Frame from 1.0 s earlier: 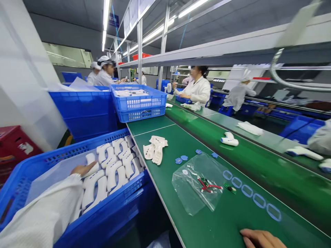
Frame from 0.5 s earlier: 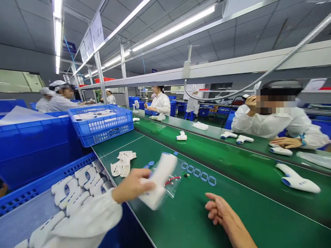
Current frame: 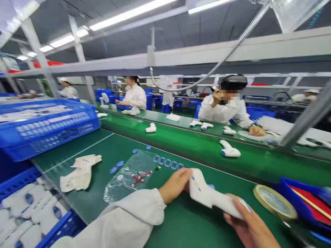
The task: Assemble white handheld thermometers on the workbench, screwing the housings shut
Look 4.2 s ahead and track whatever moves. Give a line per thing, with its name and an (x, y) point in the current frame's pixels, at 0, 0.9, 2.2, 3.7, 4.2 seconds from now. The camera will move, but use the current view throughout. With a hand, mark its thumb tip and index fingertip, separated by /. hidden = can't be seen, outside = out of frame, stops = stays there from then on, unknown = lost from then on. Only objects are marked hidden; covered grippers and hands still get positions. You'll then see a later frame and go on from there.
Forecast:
white handheld thermometer body: (212, 196) (205, 200) (214, 231) (218, 243) (218, 244)
blue battery cover: (245, 205) hidden outside outside outside
left hand: (196, 171)/(199, 178) (199, 182)/(199, 179) (213, 219)/(214, 204) (216, 229)/(217, 199) (216, 231)/(214, 197)

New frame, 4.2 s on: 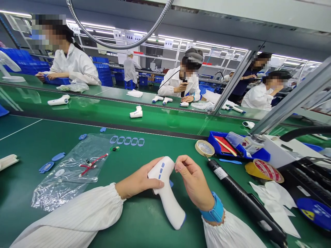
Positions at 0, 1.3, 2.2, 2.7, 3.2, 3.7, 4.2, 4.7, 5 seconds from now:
left hand: (165, 184)/(167, 158) (160, 172)/(166, 159) stops

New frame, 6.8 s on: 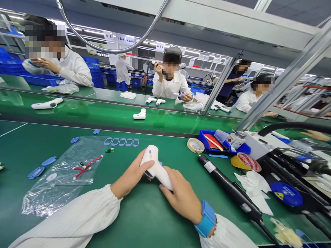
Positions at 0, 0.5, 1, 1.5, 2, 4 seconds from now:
white handheld thermometer body: (157, 169) (162, 175) (161, 180) (161, 169) (156, 170) (159, 175)
blue battery cover: hidden hidden (175, 194) (171, 204) (174, 193) (174, 193)
pair of green and yellow batteries: hidden hidden hidden hidden (190, 171) (185, 142)
left hand: (154, 157)/(153, 149) (158, 179)/(171, 166) (160, 177)/(166, 176) (161, 170)/(171, 177) (157, 168)/(162, 170) (175, 197)/(177, 181)
right hand: (162, 187)/(160, 169) (169, 192)/(163, 177) (182, 186)/(167, 182) (181, 180)/(167, 182) (187, 171)/(179, 164) unknown

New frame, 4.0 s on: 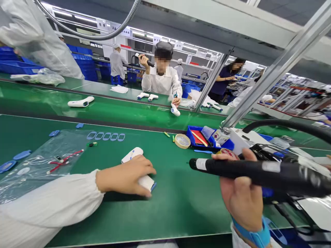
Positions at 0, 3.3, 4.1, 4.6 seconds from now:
white handheld thermometer body: (139, 169) (137, 169) (131, 168) (128, 167)
black electric screwdriver: hidden (192, 187) (179, 173) (179, 173)
blue plastic pry tool: (203, 152) (203, 152) (203, 152) (197, 158)
left hand: (151, 190)/(157, 175) (154, 199)/(155, 180) (150, 187)/(157, 181) (147, 186)/(152, 174)

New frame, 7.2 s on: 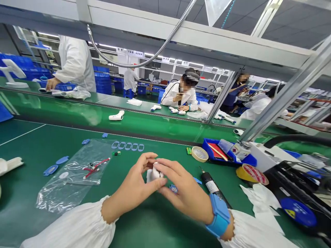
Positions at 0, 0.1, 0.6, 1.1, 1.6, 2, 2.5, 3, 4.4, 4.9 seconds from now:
white handheld thermometer body: (155, 176) (153, 176) (151, 188) (151, 188) (125, 194) (131, 195) (140, 197) (145, 196) stops
black electric screwdriver: (215, 191) (215, 191) (215, 191) (215, 191) (215, 191) (215, 191) (236, 220) (211, 166) (158, 160) (142, 161)
left hand: (165, 178)/(158, 157) (162, 179)/(155, 158) (157, 218)/(155, 199) (156, 219)/(155, 210) (115, 206)/(116, 191) (117, 196)/(122, 191) (130, 193)/(136, 189) (146, 210)/(151, 190) (145, 194)/(147, 199) (145, 195)/(148, 198)
right hand: (159, 186)/(153, 166) (157, 183)/(150, 168) (157, 200)/(153, 197) (159, 196)/(156, 198) (186, 164)/(191, 162) (212, 185)/(207, 178) (235, 209)/(219, 206) (258, 176)/(212, 141) (197, 162)/(172, 150) (182, 165)/(161, 155)

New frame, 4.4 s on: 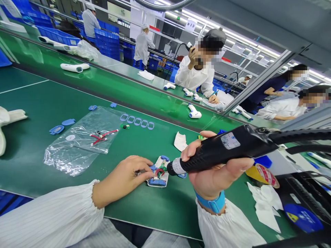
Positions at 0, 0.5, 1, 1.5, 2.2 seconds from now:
left hand: (154, 173)/(155, 178) (155, 173)/(156, 176) (157, 162)/(158, 167) (148, 156)/(150, 162) (149, 154)/(145, 167)
right hand: (255, 159)/(202, 134) (233, 159)/(188, 139) unknown

